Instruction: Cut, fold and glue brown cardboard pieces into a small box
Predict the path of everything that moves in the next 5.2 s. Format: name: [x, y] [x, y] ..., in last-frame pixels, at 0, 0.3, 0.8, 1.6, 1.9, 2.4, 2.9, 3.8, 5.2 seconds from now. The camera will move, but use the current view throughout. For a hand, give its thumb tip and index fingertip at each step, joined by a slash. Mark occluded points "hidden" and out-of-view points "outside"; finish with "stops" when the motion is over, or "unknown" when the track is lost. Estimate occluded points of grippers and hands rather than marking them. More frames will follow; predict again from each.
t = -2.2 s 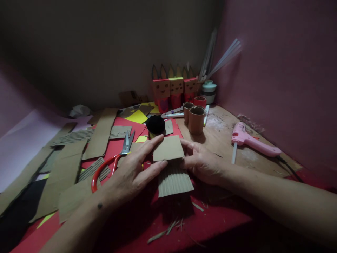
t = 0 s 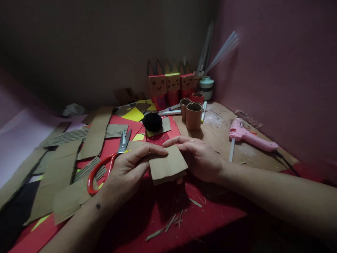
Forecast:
small folded brown cardboard piece: [168, 165] [168, 165] [168, 160] [170, 160] [168, 160] [165, 160] [166, 158] [167, 159] [168, 156]
left hand: [156, 159]/[166, 157] [156, 159]/[169, 156] [170, 159]/[167, 149] [164, 159]/[167, 148] [164, 150]/[163, 148] [167, 163]/[168, 165] [164, 163]/[166, 164] [162, 157]/[164, 164] [169, 162]/[166, 155]
right hand: [174, 148]/[165, 147] [168, 157]/[166, 146] [169, 158]/[167, 143] [169, 143]/[168, 156] [168, 146]/[164, 154] [166, 156]/[162, 158] [166, 161]/[163, 159] [163, 161]/[159, 166] [167, 161]/[164, 162]

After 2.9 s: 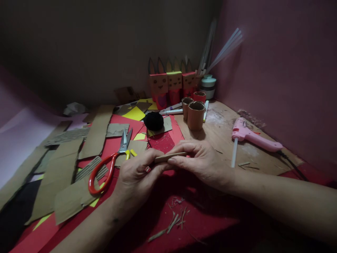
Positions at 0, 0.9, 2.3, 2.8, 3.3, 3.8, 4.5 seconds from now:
small folded brown cardboard piece: [168, 158] [169, 159] [170, 156] [166, 155] [160, 149] [157, 146] [155, 144]
left hand: [166, 163]/[168, 164] [164, 157]/[166, 164] [171, 162]/[168, 155] [174, 161]/[169, 158] [168, 154]/[164, 151] [164, 151]/[158, 147] [163, 149]/[156, 148]
right hand: [168, 161]/[165, 159] [165, 161]/[161, 166] [169, 162]/[165, 162] [169, 175]/[165, 156] [178, 177]/[163, 158] [167, 154]/[175, 164] [170, 141]/[171, 165]

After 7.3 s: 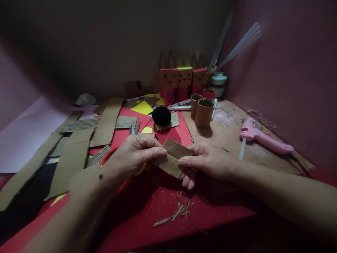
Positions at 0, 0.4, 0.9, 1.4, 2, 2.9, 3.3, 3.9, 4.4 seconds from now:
small folded brown cardboard piece: [174, 157] [175, 156] [175, 151] [175, 149] [174, 166] [178, 151] [177, 154] [174, 149] [174, 150]
left hand: [168, 152]/[160, 162] [168, 160]/[161, 171] [175, 158]/[166, 169] [179, 165]/[170, 169] [175, 145]/[170, 162] [173, 158]/[160, 168] [178, 164]/[169, 173] [179, 158]/[172, 165] [176, 158]/[167, 164]
right hand: [174, 164]/[179, 170] [172, 164]/[178, 169] [175, 159]/[179, 165] [174, 168]/[175, 168] [169, 181]/[177, 177] [176, 165]/[176, 165] [176, 171]/[174, 166] [177, 163]/[171, 152] [186, 135]/[182, 167]

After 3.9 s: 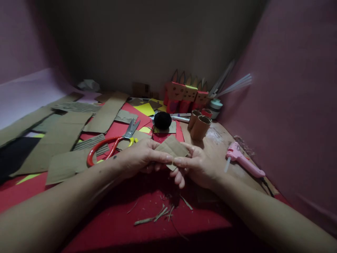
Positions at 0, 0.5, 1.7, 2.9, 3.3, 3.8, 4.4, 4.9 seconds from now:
small folded brown cardboard piece: [172, 151] [172, 151] [178, 147] [167, 165] [166, 162] [169, 152] [169, 151] [167, 143]
left hand: [175, 159]/[166, 165] [172, 159]/[162, 163] [173, 142]/[171, 149] [172, 149]/[164, 159] [173, 142]/[165, 156] [168, 150]/[159, 159] [170, 141]/[172, 140] [169, 139]/[174, 145]
right hand: [173, 163]/[167, 154] [186, 140]/[175, 169] [177, 149]/[174, 150] [167, 167]/[169, 172] [169, 164]/[169, 169] [186, 139]/[165, 158] [180, 150]/[170, 138] [179, 151]/[170, 136]

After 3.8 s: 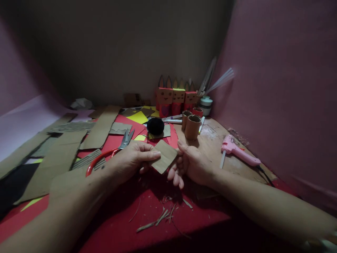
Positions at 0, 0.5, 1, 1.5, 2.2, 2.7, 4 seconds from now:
small folded brown cardboard piece: [163, 156] [163, 155] [159, 148] [155, 142] [164, 152] [165, 151] [166, 150]
left hand: [162, 155]/[155, 164] [162, 146]/[166, 144] [160, 144]/[168, 148] [155, 143]/[157, 147] [162, 149]/[166, 142] [159, 144]/[165, 138] [154, 152]/[165, 136]
right hand: [176, 142]/[160, 163] [171, 154]/[162, 143] [170, 154]/[163, 141] [171, 157]/[171, 145] [169, 158]/[171, 154] [170, 155]/[171, 151] [172, 150]/[171, 150]

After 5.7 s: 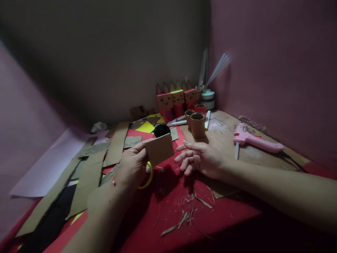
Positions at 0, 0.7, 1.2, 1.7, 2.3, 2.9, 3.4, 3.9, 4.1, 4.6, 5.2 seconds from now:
small folded brown cardboard piece: [160, 149] [164, 152] [164, 153] [172, 157] [174, 163] [173, 162] [167, 153] [166, 155] [165, 151] [169, 154] [169, 158]
left hand: [157, 146]/[159, 141] [167, 153]/[169, 149] [167, 155]/[170, 152] [158, 156]/[167, 148] [161, 156]/[165, 141] [163, 152]/[163, 142] [167, 150]/[167, 149] [164, 149]/[163, 143] [163, 147]/[164, 143] [163, 146]/[170, 148] [166, 157]/[170, 148]
right hand: [182, 144]/[178, 150] [181, 145]/[178, 146] [180, 146]/[179, 151] [182, 140]/[178, 150] [179, 157]/[182, 154] [179, 158]/[181, 154] [180, 165]/[186, 159] [179, 169]/[181, 162] [178, 164]/[180, 158] [176, 159]/[180, 159] [181, 167]/[182, 159]

